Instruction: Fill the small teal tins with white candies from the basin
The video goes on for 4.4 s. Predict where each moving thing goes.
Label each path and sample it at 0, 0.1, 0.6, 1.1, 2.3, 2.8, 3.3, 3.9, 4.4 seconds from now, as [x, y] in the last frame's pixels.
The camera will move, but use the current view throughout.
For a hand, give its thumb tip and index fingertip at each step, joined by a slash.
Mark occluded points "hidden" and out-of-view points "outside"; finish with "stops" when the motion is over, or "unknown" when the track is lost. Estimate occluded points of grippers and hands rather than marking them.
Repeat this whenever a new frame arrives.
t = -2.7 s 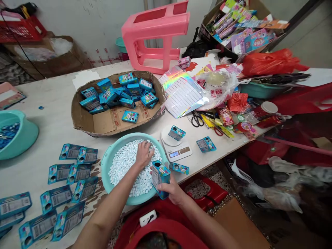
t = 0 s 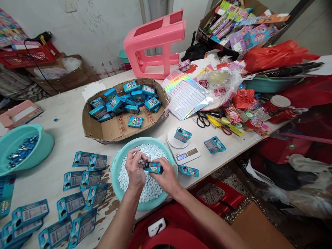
small teal tin: [153, 168] [153, 169] [155, 167] [163, 166] [152, 173] [155, 172] [155, 170] [163, 179] [190, 176]
right hand: [153, 173]/[151, 164] [153, 173]/[151, 164] [154, 173]/[154, 165] [160, 172]/[163, 163] [150, 176]/[150, 166] [153, 175]/[153, 166] [153, 177]/[155, 167] [160, 187]/[164, 175] [190, 182]/[192, 172]

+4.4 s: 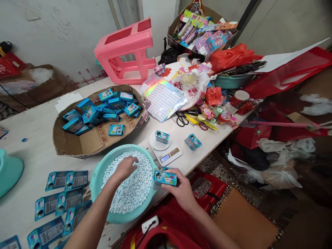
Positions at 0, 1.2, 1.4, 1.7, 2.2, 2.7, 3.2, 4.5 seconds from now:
small teal tin: [165, 178] [161, 147] [160, 139] [159, 138] [159, 138] [150, 143] [135, 166] [160, 140]
small teal tin: [162, 137] [53, 195] [26, 209] stops
right hand: [162, 185]/[165, 174] [158, 150]/[163, 143] [156, 141]/[160, 135] [167, 145]/[171, 138] [178, 151]/[180, 147] [146, 148]/[148, 140] [133, 171]/[131, 161] [169, 146]/[173, 139]

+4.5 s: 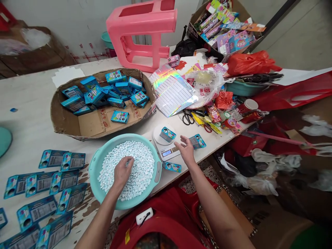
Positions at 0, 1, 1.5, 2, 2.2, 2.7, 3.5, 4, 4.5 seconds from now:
small teal tin: [168, 134] [64, 170] [36, 191] [15, 207] stops
small teal tin: [172, 167] [172, 167] [173, 168] [170, 136] [167, 134] [168, 134] [168, 134] [142, 163] [152, 153]
left hand: [133, 160]/[133, 160] [67, 176]/[54, 168] unknown
right hand: [176, 142]/[181, 136] [144, 160]/[148, 144] [172, 173]/[174, 164] [168, 138]/[172, 134] [170, 138]/[174, 131] [184, 153]/[186, 150] [167, 137]/[170, 132] [141, 168]/[141, 159] [150, 157]/[152, 148]

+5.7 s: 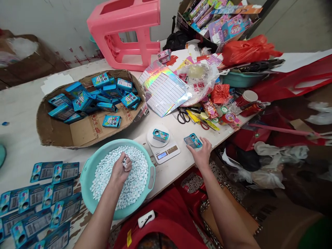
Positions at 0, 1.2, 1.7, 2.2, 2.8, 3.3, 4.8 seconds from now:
small teal tin: [161, 136] [114, 140] [70, 159] [21, 180] stops
small teal tin: [193, 141] [165, 137] [160, 136] [160, 136] [136, 161] [134, 161] [162, 133]
small teal tin: [112, 121] [112, 121] [112, 121] [112, 121] [112, 121] [112, 121] [133, 179]
left hand: [126, 153]/[127, 157] [104, 152]/[104, 150] unknown
right hand: [189, 145]/[201, 137] [161, 138]/[165, 131] [180, 150]/[185, 143] [172, 146]/[177, 139] [133, 169]/[133, 159] [132, 169]/[132, 160] [123, 187]/[128, 170]

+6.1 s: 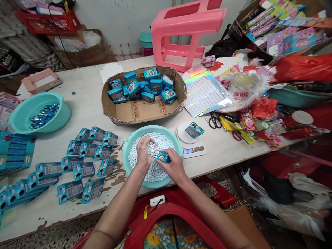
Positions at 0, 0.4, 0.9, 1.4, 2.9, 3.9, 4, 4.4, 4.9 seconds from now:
left hand: [150, 136]/[151, 141] [151, 135]/[152, 140] [154, 135]/[155, 140] [160, 136]/[160, 142] [151, 142]/[151, 143] [154, 137]/[157, 143] [155, 137]/[158, 143] [155, 134]/[157, 143] [160, 132]/[162, 140]
right hand: [158, 159]/[160, 151] [158, 158]/[161, 150] [159, 158]/[163, 150] [161, 156]/[164, 149] [159, 162]/[161, 155] [162, 157]/[164, 149] [161, 157]/[163, 149] [161, 157]/[163, 150] [165, 157]/[167, 149]

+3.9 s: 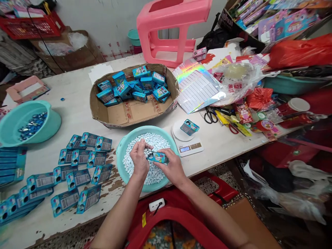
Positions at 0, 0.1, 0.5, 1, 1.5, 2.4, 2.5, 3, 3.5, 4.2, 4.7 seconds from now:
small teal tin: [189, 127] [189, 127] [189, 127] [189, 127] [189, 127] [175, 123] [155, 129] [107, 156] stops
small teal tin: [157, 157] [156, 157] [157, 157] [159, 157] [161, 156] [202, 132] [194, 130] [188, 131] [188, 131] [191, 131] [155, 159]
left hand: [144, 141]/[148, 147] [145, 141]/[149, 148] [144, 138]/[148, 147] [151, 135]/[153, 143] [151, 147]/[151, 147] [176, 127]/[173, 120] [154, 132]/[148, 125] [108, 156]/[100, 155] [132, 141]/[130, 139] [148, 149]/[148, 149] [141, 141]/[144, 150]
right hand: [155, 162]/[156, 153] [154, 161]/[155, 153] [154, 161]/[155, 153] [158, 161]/[159, 152] [160, 163]/[162, 154] [203, 133]/[208, 128] [193, 132]/[198, 127] [203, 140]/[208, 136] [203, 140]/[206, 137] [191, 133]/[194, 127] [156, 164]/[156, 155]

